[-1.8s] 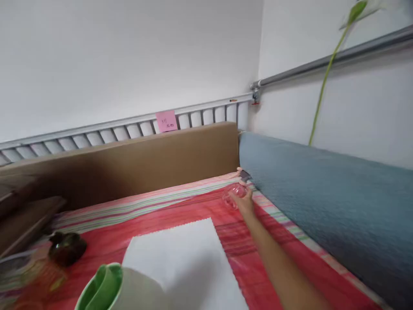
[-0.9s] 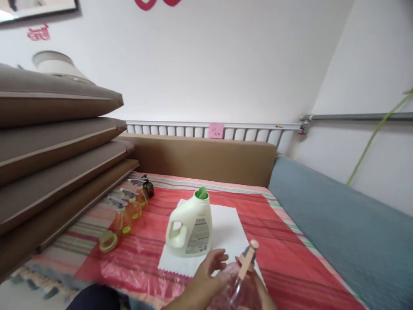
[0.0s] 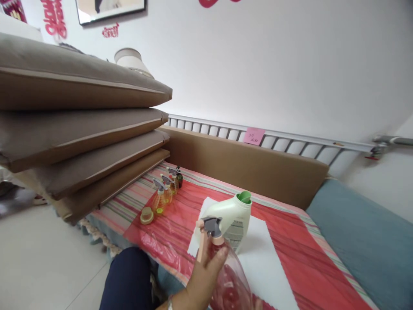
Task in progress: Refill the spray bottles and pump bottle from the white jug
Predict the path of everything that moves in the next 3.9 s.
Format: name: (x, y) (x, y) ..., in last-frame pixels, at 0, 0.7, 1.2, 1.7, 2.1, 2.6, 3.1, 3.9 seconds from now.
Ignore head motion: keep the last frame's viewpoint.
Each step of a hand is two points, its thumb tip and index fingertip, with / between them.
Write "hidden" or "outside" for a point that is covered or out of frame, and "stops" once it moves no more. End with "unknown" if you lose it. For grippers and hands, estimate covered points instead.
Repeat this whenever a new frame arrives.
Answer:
pink clear spray bottle: (228, 284) (236, 286) (235, 288) (242, 291) (237, 295) (235, 291) (235, 293) (233, 290)
gray and pink spray head with tube: (210, 230) (225, 229) (224, 227) (233, 228) (228, 229) (205, 211) (206, 212) (197, 210)
left hand: (225, 250)/(221, 231) (231, 246)/(231, 228) (234, 244)/(232, 232) (243, 248)/(242, 236) (242, 247)/(238, 240) (218, 220)/(217, 215) (215, 219)/(213, 214) (215, 222)/(208, 204)

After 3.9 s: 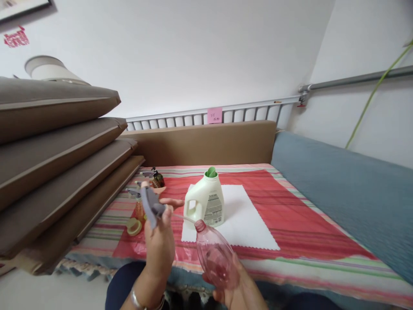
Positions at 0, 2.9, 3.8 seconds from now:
pink clear spray bottle: (216, 255) (286, 174) (255, 166)
gray and pink spray head with tube: (152, 205) (205, 181) (207, 182)
white jug with green spout: (206, 201) (229, 200) (228, 200)
left hand: (170, 208)/(163, 195) (211, 181)/(211, 186) (211, 183)/(211, 187)
right hand: (229, 253)/(215, 247) (291, 168)/(296, 162) (258, 175)/(248, 155)

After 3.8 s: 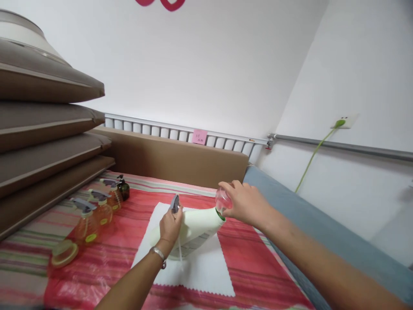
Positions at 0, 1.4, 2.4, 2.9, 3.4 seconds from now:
pink clear spray bottle: (225, 199) (223, 198) (207, 232) (177, 284) (178, 278)
gray and pink spray head with tube: (175, 205) hidden (129, 207) (101, 212) (125, 230)
white jug with green spout: (192, 231) hidden (168, 229) stops
right hand: (226, 209)/(220, 186) (224, 193)/(233, 183) (220, 231)/(216, 222) (192, 278)/(188, 269) (192, 275)/(178, 270)

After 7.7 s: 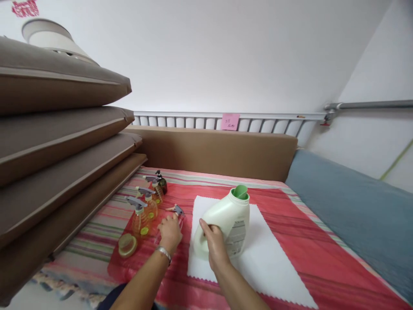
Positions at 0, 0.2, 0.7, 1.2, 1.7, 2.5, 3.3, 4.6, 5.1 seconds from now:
pink clear spray bottle: (169, 229) (181, 214) (211, 230) (219, 237) (223, 239) (227, 242) (227, 242) (225, 241) (224, 238)
white jug with green spout: (224, 226) (231, 229) (279, 254) (316, 268) (308, 279) (316, 284) (318, 278) (321, 277) (305, 261)
left hand: (178, 233)/(174, 217) (187, 223)/(176, 202) (218, 240)/(206, 218) (226, 237)/(223, 227) (229, 240)/(224, 229) (237, 247)/(231, 232) (236, 249)/(231, 233) (233, 246)/(228, 232) (231, 243)/(226, 230)
right hand: (200, 219)/(199, 222) (212, 219)/(209, 223) (277, 239)/(287, 261) (315, 261)/(348, 293) (308, 264)/(309, 267) (305, 261)/(308, 258) (301, 254)/(310, 253) (311, 249)/(316, 248) (342, 274)/(356, 294)

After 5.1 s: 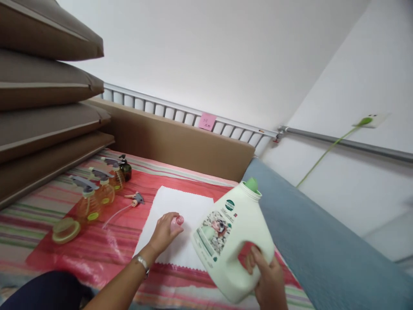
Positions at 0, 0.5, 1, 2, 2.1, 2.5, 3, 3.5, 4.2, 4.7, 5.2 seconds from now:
white jug with green spout: (232, 241) (242, 233) (237, 261) (242, 281) (241, 280) (241, 269) (239, 263) (239, 259) (241, 257) stops
left hand: (181, 228)/(180, 217) (179, 227)/(178, 216) (179, 229)/(178, 218) (184, 236)/(182, 221) stops
right hand: (252, 248)/(257, 262) (263, 243)/(266, 261) (254, 265)/(253, 258) (250, 273)/(251, 268) (248, 270)/(250, 266) (239, 254)/(240, 246) (234, 245)/(240, 241) (233, 241)/(239, 236) (234, 238)/(238, 233) stops

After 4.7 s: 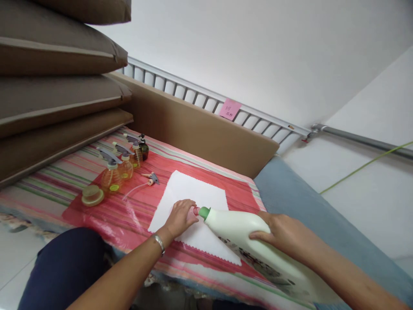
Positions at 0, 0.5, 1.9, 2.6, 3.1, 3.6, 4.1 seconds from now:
white jug with green spout: (258, 249) (258, 248) (259, 246) (259, 245) (259, 245) (259, 245) (250, 254)

